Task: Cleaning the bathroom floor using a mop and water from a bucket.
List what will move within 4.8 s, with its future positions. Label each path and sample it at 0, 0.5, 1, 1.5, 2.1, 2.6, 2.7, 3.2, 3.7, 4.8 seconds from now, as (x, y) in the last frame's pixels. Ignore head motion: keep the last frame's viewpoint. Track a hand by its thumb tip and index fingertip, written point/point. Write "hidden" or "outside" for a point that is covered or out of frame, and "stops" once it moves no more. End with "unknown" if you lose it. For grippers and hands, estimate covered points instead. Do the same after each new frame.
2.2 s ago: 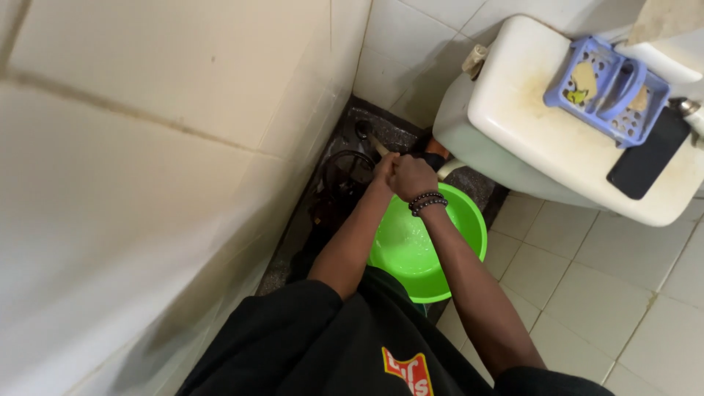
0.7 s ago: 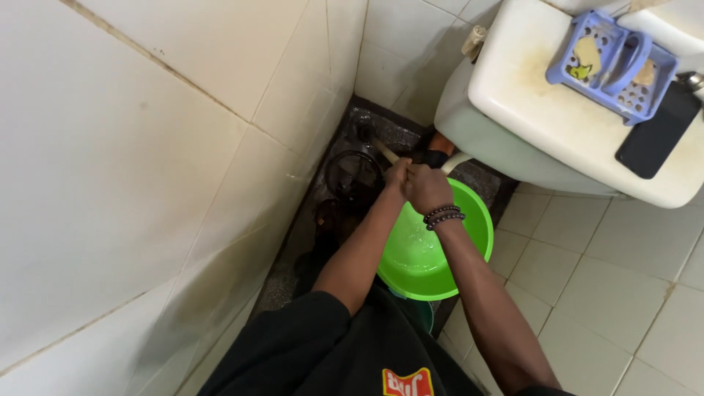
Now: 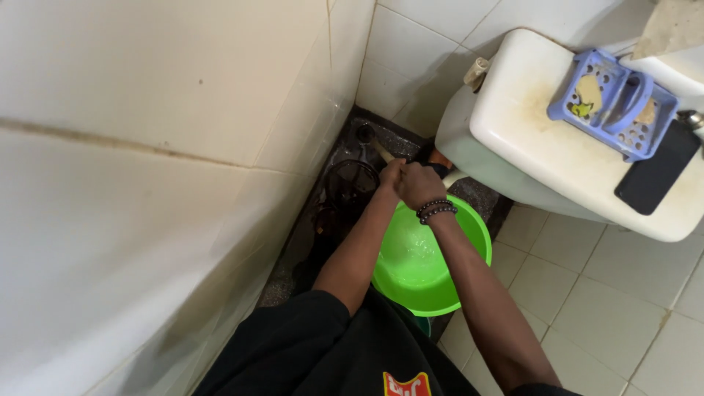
wooden-handled plunger: (385, 155) (385, 129) (385, 129) (399, 132) (380, 147) (374, 134) (380, 132) (379, 146) (388, 132) (406, 139)
left hand: (404, 158)/(406, 161) (401, 141)/(400, 147) (394, 148)/(389, 157) (415, 141)/(418, 145) (389, 142)/(391, 153) (375, 153)/(378, 149) (384, 150)/(384, 154) (393, 145)/(388, 153) (399, 141)/(405, 147) (417, 160)/(420, 165)
right hand: (398, 178)/(402, 175) (398, 146)/(401, 146) (393, 147)/(398, 148) (416, 145)/(418, 145) (385, 173)/(393, 155) (366, 151)/(374, 156) (379, 154)/(385, 160) (381, 166)/(387, 153) (400, 149)/(399, 146) (430, 156)/(434, 158)

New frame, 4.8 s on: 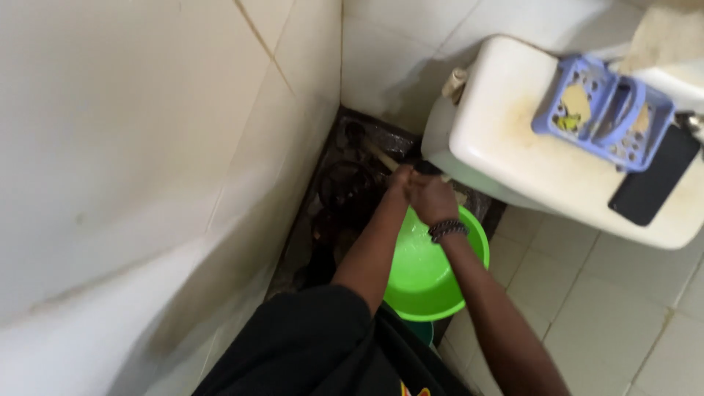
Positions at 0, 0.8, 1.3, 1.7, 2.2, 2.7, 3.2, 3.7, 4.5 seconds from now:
wooden-handled plunger: (388, 162) (384, 169) (368, 152) (370, 171) (370, 161) (370, 159) (373, 161) stops
left hand: (404, 176)/(408, 181) (398, 176)/(401, 186) (376, 155)/(374, 167) (382, 170)/(381, 180) (385, 160)/(382, 172) (388, 163)/(381, 173) (389, 167)/(385, 178) (385, 170)/(391, 178) (381, 167)/(374, 177)
right hand: (407, 188)/(412, 188) (396, 192)/(396, 190) (367, 179)/(374, 179) (378, 203)/(381, 197) (380, 188)/(382, 187) (377, 184)/(375, 184) (385, 194)/(385, 190) (383, 191)/(384, 191) (368, 199)/(373, 199)

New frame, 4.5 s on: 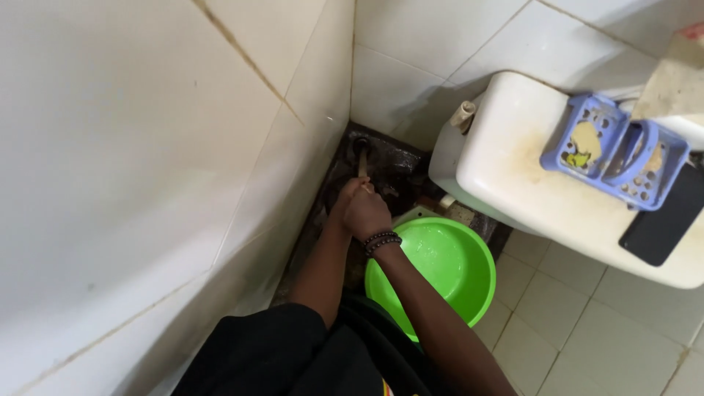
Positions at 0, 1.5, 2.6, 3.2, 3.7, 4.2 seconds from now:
wooden-handled plunger: (363, 169) (398, 252) (374, 251) (370, 246) (380, 254) (385, 256)
left hand: (370, 171)/(363, 181) (433, 264)/(429, 251) (384, 286)/(386, 284) (372, 283)/(376, 275) (389, 279)/(396, 280) (390, 284)/(389, 286)
right hand: (354, 201)/(359, 201) (419, 284)/(419, 272) (383, 300)/(385, 292) (372, 305)/(378, 289) (398, 305)/(395, 294) (390, 303)/(391, 292)

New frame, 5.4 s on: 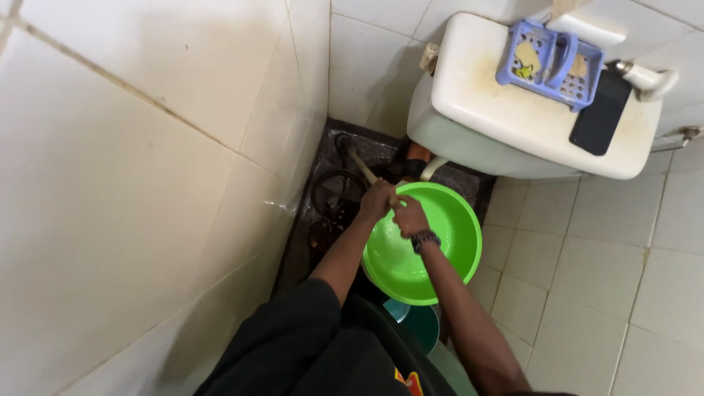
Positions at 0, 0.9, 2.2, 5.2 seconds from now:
wooden-handled plunger: (367, 173) (352, 179) (382, 150) outside
left hand: (388, 199)/(390, 199) (374, 210)/(366, 214) (382, 151)/(381, 135) outside
right hand: (391, 196)/(393, 200) (356, 219)/(364, 212) (378, 143)/(387, 133) outside

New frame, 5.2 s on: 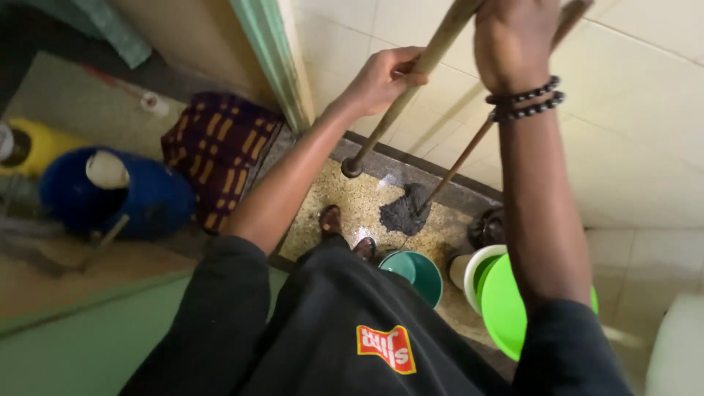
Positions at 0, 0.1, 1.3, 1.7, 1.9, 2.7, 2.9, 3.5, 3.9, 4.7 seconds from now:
wooden-handled plunger: (403, 99) (384, 98) (285, 119) (286, 144) (288, 157) (310, 171) (311, 175) (321, 194) (330, 204) (411, 194)
left hand: (429, 79)/(437, 60) (398, 75)/(402, 58) (243, 97)/(237, 82) (231, 110)/(229, 105) (228, 127)/(227, 120) (228, 134)/(231, 128) (241, 139)/(241, 134) (273, 158)/(273, 145) (283, 159)/(287, 142) (285, 264)/(303, 255)
right hand: outside outside (200, 79)/(192, 59) (217, 100)/(206, 93) (211, 115)/(205, 111) (227, 136)/(222, 114) (237, 153)/(241, 133) (255, 165)/(254, 139) (268, 175)/(270, 150) (280, 268)/(292, 258)

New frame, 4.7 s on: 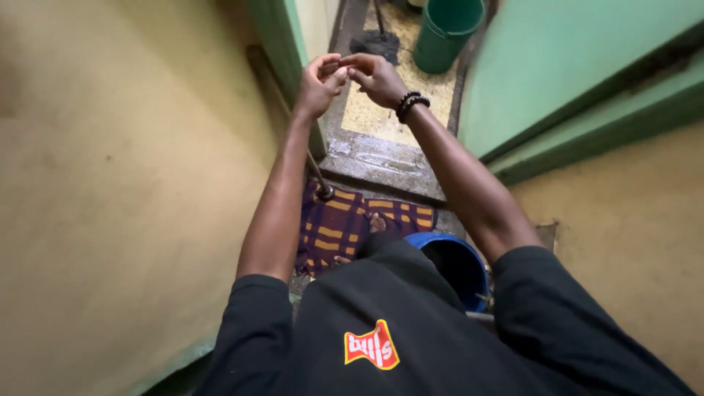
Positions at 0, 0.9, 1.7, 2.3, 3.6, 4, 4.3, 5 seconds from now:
small cream plastic tub: (196, 195) (196, 195) (196, 195) (476, 135) (465, 161) (457, 149) (488, 134) (519, 146)
left hand: (344, 68)/(340, 55) (516, 88)/(512, 88) (511, 145)/(507, 145) (482, 149)/(475, 147) (491, 181)/(488, 161) (482, 182)/(478, 160) (480, 135)/(468, 131) (497, 144)/(487, 152)
right hand: (346, 70)/(339, 61) (523, 87)/(518, 88) (514, 153)/(513, 142) (474, 168)/(471, 163) (464, 158)/(469, 156) (457, 169)/(457, 167) (477, 158)/(478, 157) (508, 169)/(513, 167)

